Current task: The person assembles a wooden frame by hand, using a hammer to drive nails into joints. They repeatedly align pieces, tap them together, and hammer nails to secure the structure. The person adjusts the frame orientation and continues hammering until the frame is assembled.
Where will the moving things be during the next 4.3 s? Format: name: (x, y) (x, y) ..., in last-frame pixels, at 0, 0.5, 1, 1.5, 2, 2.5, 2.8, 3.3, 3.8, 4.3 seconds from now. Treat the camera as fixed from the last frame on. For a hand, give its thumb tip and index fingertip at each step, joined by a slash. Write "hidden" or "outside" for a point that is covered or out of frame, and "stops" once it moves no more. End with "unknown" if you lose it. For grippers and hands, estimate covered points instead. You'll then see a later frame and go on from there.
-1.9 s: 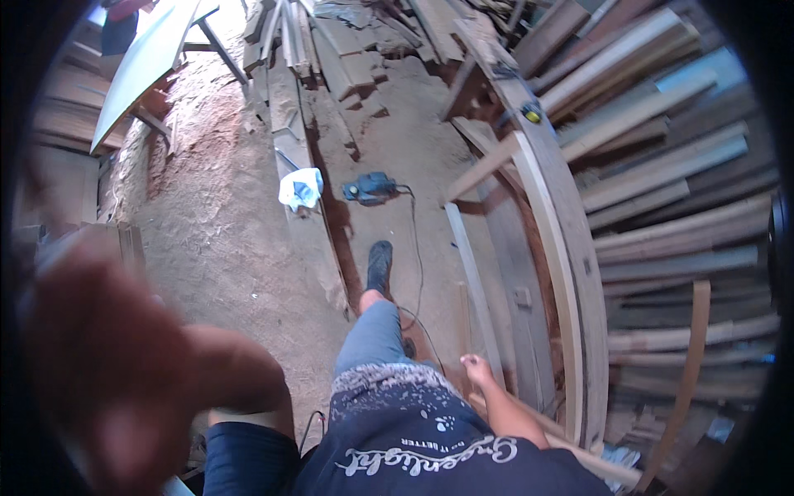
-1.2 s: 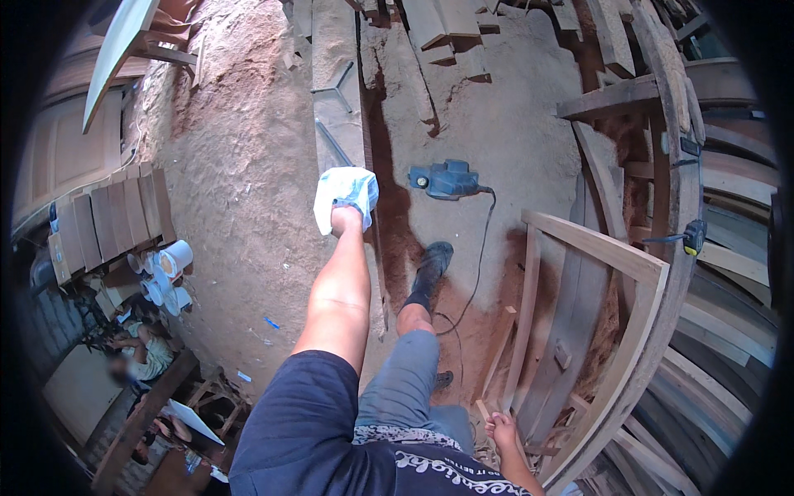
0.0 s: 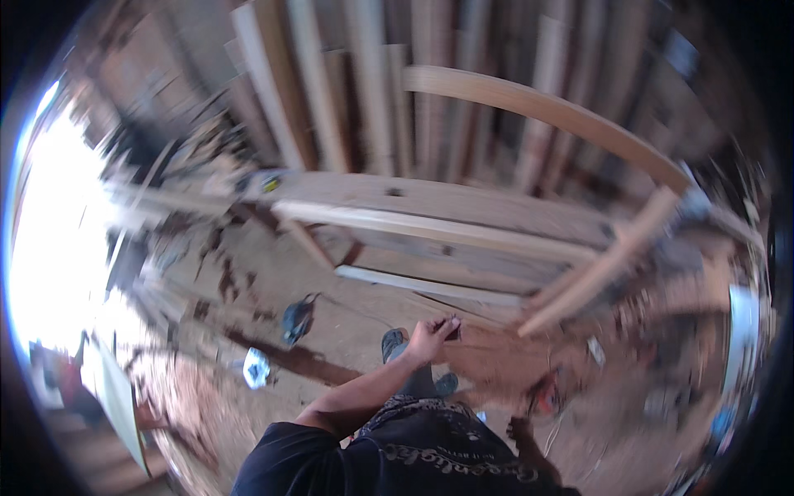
metal nail: (449, 327) (718, 233) (708, 171) stops
hammer with blue-grey head and wooden handle: hidden (665, 261) (665, 261) (664, 254) (734, 175) (730, 162) (728, 151) (732, 157) stops
left hand: (454, 321)/(459, 324) (690, 211)/(688, 213) (689, 162)/(681, 160) (691, 170)/(684, 166) (676, 200)/(652, 165) (672, 201)/(649, 167) (670, 199)/(648, 164) (672, 199)/(650, 164) (670, 203)/(651, 166) (664, 201)/(650, 165)
right hand: (511, 415)/(508, 421) (520, 419)/(517, 420) (611, 366)/(607, 366) (645, 271)/(642, 276) (729, 184)/(721, 181) (729, 173)/(723, 160) (732, 165)/(726, 165) (733, 168)/(728, 165) (736, 162)/(732, 160) (733, 164)/(728, 154)

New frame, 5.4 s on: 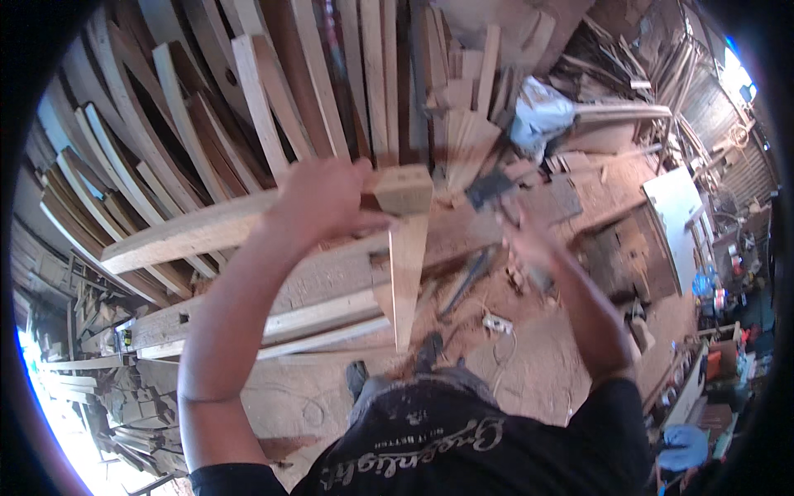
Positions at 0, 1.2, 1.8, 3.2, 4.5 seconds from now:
hammer with blue-grey head and wooden handle: (504, 211) (505, 253) stops
wooden frame: (304, 317) (299, 350) (264, 340) (259, 321) (259, 321)
left hand: (388, 233)/(355, 186) (409, 222)/(410, 190) (282, 360)/(275, 318) (371, 463)/(367, 452) (338, 482)/(332, 484)
right hand: (501, 215)/(509, 203) (384, 238)/(416, 212) (398, 238)/(421, 214) (435, 459)/(429, 450) (445, 490)/(451, 490)

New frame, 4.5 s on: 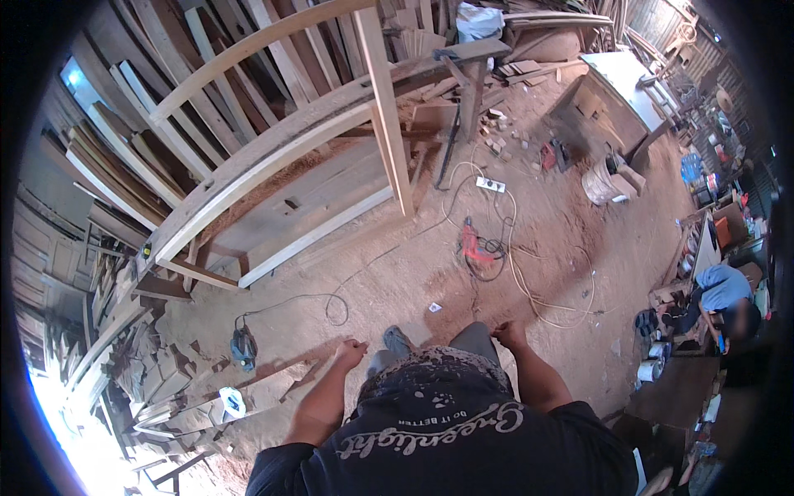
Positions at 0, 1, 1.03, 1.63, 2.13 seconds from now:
left hand: (369, 345)/(364, 354) (428, 338)/(416, 343) (426, 339)/(412, 344) (395, 337)/(384, 336) (519, 324)/(513, 322)
right hand: (490, 334)/(497, 335) (549, 322)/(546, 336) (549, 323)/(545, 335) (514, 370)/(517, 369) (566, 346)/(565, 346)

